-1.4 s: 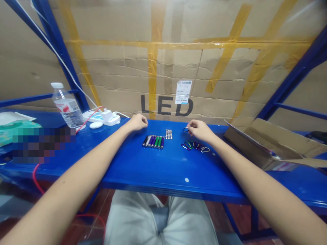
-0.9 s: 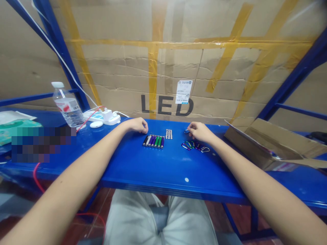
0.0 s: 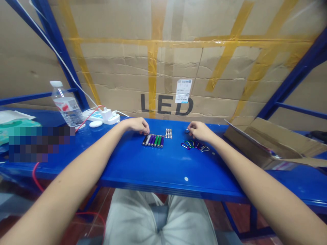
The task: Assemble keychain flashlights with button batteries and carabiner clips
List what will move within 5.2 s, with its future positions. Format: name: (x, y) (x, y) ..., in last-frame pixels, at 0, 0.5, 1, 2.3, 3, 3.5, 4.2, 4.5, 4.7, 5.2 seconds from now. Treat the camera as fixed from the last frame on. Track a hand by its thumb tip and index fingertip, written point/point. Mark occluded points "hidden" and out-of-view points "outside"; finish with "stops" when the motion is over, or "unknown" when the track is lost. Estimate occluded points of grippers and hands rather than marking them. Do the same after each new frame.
black carabiner clip: (187, 131) (188, 133) (187, 134) (211, 153) (219, 154) (216, 160) (210, 153) stops
left hand: (145, 133)/(148, 134) (141, 129)/(143, 130) stops
right hand: (190, 129)/(188, 130) (190, 133)/(188, 133) (188, 133)/(183, 135) (213, 154)/(214, 154) (222, 153)/(224, 154) (220, 157)/(221, 160) (211, 151)/(214, 154) (214, 144)/(216, 148) (211, 129)/(210, 132) (206, 127)/(205, 130)

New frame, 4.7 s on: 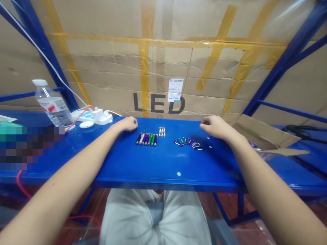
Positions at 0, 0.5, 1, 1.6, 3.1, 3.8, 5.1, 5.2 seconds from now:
purple flashlight body: (156, 140) (156, 140) (156, 140) (156, 140) (161, 137) (172, 129) (182, 124) (182, 124)
left hand: (135, 129)/(137, 129) (135, 128)/(137, 129) (142, 124)/(144, 126) (157, 132)/(158, 134) (164, 143)/(161, 140) (171, 124)/(171, 124) (158, 137)/(166, 140) (159, 138)/(167, 141)
right hand: (201, 127)/(201, 129) (197, 125)/(197, 128) (196, 125)/(196, 128) (194, 126)/(194, 129) (194, 126)/(194, 129) (171, 132)/(173, 135) (181, 127)/(182, 128) (182, 127)/(182, 128)

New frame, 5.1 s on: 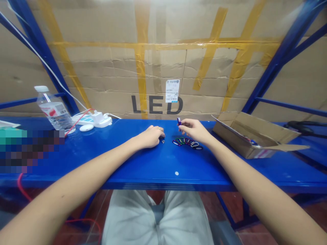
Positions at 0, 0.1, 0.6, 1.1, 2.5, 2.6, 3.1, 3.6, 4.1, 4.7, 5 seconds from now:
purple flashlight body: (179, 124) (179, 124) (179, 125) (176, 129) (174, 133) stops
silver button battery: hidden hidden (160, 138) (167, 128) hidden hidden hidden hidden hidden hidden hidden
silver button battery: hidden hidden (163, 138) (163, 138) (163, 138) (163, 138) (171, 130) (173, 131) hidden hidden hidden
silver button battery: hidden hidden (165, 139) (165, 139) (165, 139) (165, 139) (165, 139) (165, 139) (165, 139) (171, 128) hidden
left hand: (156, 138)/(165, 141) (157, 138)/(165, 142) (159, 137)/(159, 140) (167, 129)/(167, 129) (161, 138)/(164, 140) (161, 138)/(163, 141) (170, 129)/(171, 130) (170, 130)/(174, 132) (163, 138)/(165, 142) (169, 128)/(171, 129) (170, 129)/(173, 131)
right hand: (178, 127)/(179, 128) (179, 127)/(179, 128) (178, 128)/(179, 129) (176, 132)/(175, 132) (175, 136)/(173, 135) stops

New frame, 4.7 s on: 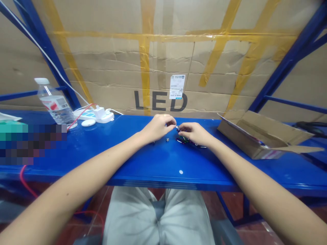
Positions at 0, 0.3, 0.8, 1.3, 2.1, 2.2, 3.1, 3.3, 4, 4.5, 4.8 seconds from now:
purple flashlight body: (178, 129) (178, 129) (163, 120) (165, 119) (172, 123) (172, 124) (177, 126) (177, 126) (178, 125) (178, 129) (179, 128)
silver flashlight end cap: (167, 140) (167, 140) (167, 140) (170, 129) (174, 123) (174, 124) (175, 126) (176, 125) (175, 125) (176, 128) (177, 128)
left hand: (173, 125)/(175, 127) (175, 126)/(178, 128) (164, 115)/(164, 115) (166, 119)/(168, 118) (171, 122)/(170, 127) (171, 123)/(170, 130) (173, 127)/(174, 130) (175, 128)/(175, 130) (176, 125)/(177, 127) (176, 130)/(178, 131) (176, 129)/(176, 132)
right hand: (179, 133)/(177, 133) (177, 133)/(177, 133) (169, 132)/(166, 132) (171, 130)/(169, 131) (174, 124)/(174, 128) (175, 126)/(174, 131) (178, 127)/(180, 131) (178, 126)/(181, 131) (179, 125)/(182, 130) (179, 130)/(182, 133) (179, 129)/(182, 133)

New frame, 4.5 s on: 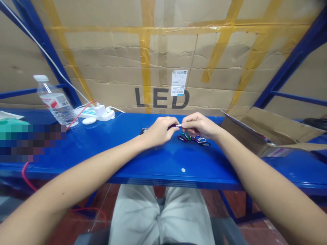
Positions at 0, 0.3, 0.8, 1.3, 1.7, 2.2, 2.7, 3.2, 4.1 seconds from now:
purple flashlight body: (181, 126) (182, 126) (182, 124) (183, 126) (182, 125) (179, 122) (159, 114) (168, 130) (169, 120)
purple carabiner clip: (195, 139) hidden hidden hidden hidden hidden hidden (181, 133) (178, 123)
left hand: (179, 128)/(180, 128) (178, 126)/(179, 129) (179, 125)/(179, 128) (180, 127)/(179, 128) (178, 126)/(178, 131) (177, 124)/(178, 127) (164, 118)/(166, 115) (169, 134)/(170, 135) (174, 121)/(176, 120)
right hand: (182, 127)/(185, 130) (182, 126)/(185, 130) (182, 124)/(187, 128) (182, 126)/(185, 130) (182, 125)/(191, 126) (180, 121)/(184, 127) (179, 131)/(181, 133) (182, 136)/(181, 137) (178, 124)/(180, 123)

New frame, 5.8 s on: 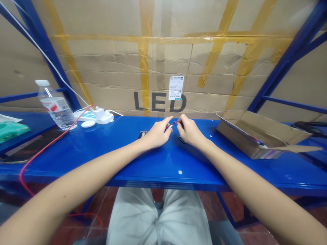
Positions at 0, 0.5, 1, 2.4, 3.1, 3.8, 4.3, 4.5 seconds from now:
left hand: (171, 127)/(174, 118) (173, 128)/(174, 117) (169, 125)/(169, 122) (154, 104)/(170, 113) stops
right hand: (178, 124)/(179, 125) (177, 124)/(177, 126) (176, 124)/(177, 123) (173, 129)/(175, 133) (173, 130)/(174, 133) (174, 128)/(173, 130) stops

